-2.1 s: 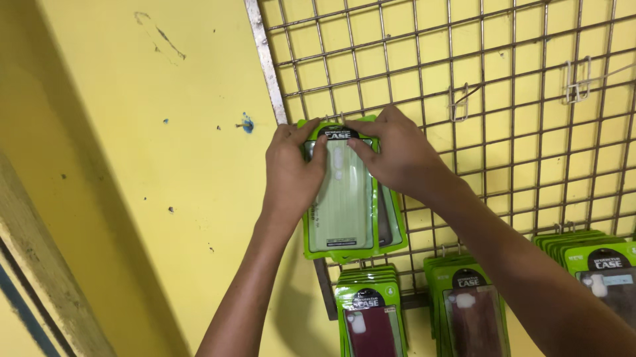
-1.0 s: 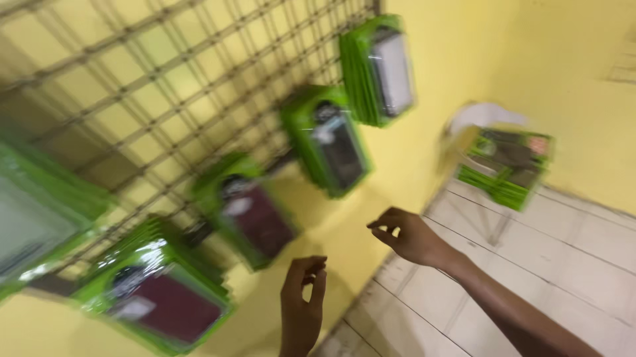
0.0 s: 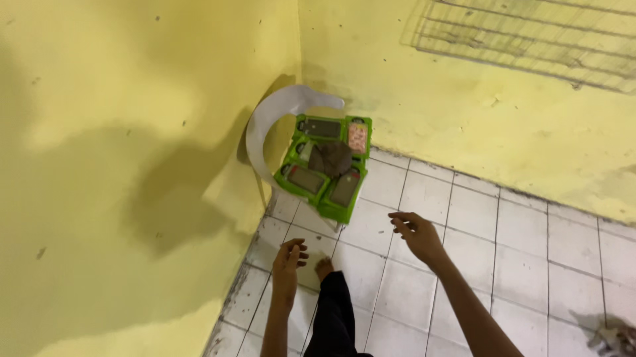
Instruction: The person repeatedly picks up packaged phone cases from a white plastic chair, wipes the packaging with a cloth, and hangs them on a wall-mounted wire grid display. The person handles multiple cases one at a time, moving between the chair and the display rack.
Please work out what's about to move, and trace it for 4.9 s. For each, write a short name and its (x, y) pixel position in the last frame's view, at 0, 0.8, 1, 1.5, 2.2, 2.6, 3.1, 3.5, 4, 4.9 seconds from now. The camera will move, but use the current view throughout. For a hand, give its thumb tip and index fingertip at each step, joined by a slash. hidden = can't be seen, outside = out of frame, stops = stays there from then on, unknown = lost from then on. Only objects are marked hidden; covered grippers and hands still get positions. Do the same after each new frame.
pale green phone case in green packaging: (304, 152) (304, 152) (304, 152) (304, 152) (290, 156) (284, 152) (334, 136) (293, 171) (298, 149) (283, 191)
gray-brown wiping cloth: (332, 159) (316, 141) (305, 146) (307, 120) (349, 100) (355, 98) (301, 83) (314, 120) (363, 128) (350, 115)
left hand: (295, 248)/(304, 243) (307, 143)/(304, 143) (302, 145)/(299, 146) (305, 148)/(296, 147) (308, 142)/(286, 139) (306, 142)/(285, 137) (343, 114)/(318, 114) (330, 166)/(305, 153) (338, 126)/(305, 154) (324, 174)/(306, 159)
right hand: (397, 222)/(392, 217) (322, 133)/(312, 121) (315, 136)/(301, 123) (322, 112)/(317, 114) (356, 92)/(349, 98) (365, 93)/(354, 97) (324, 99)/(302, 85) (343, 124)/(315, 139) (340, 121)/(329, 132) (364, 145)/(332, 146)

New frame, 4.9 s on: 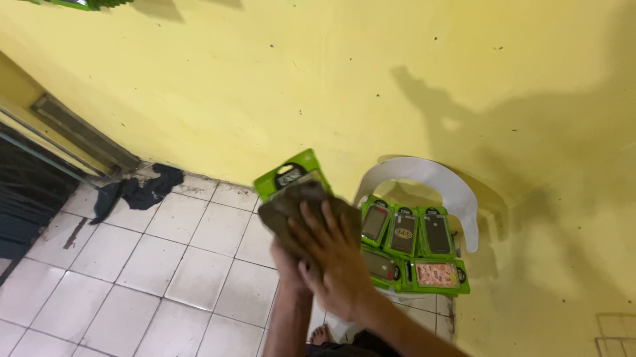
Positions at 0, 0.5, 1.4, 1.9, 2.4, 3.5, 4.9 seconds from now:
pale green phone case in green packaging: (297, 193) (322, 192) (344, 249) (286, 274) (112, 343) outside outside
gray-brown wiping cloth: (308, 224) (340, 227) (379, 216) (381, 239) stops
left hand: (284, 221)/(306, 201) (300, 214)/(331, 202) (321, 239)/(333, 240) (266, 280)/(265, 268) (95, 343)/(86, 343) outside outside
right hand: (299, 256)/(291, 216) (332, 262)/(326, 229) (386, 225)/(390, 216) (289, 249)/(293, 250) (121, 313)/(122, 311) outside outside

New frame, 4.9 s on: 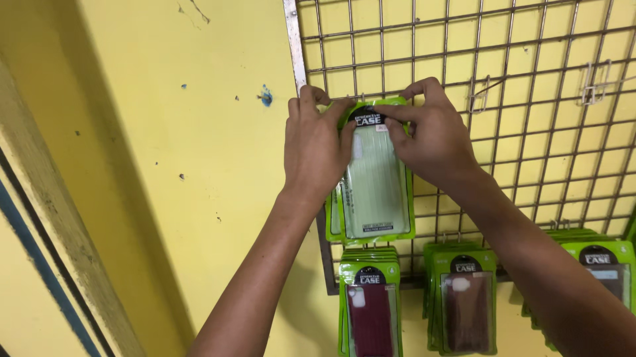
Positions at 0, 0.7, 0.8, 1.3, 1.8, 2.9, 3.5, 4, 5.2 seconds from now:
pale green phone case in green packaging: (376, 173) (400, 198) (400, 198) hidden hidden hidden hidden hidden hidden
left hand: (351, 127)/(350, 101) (482, 356)/(479, 333) outside outside outside outside outside outside outside
right hand: (389, 124)/(379, 107) outside outside unknown

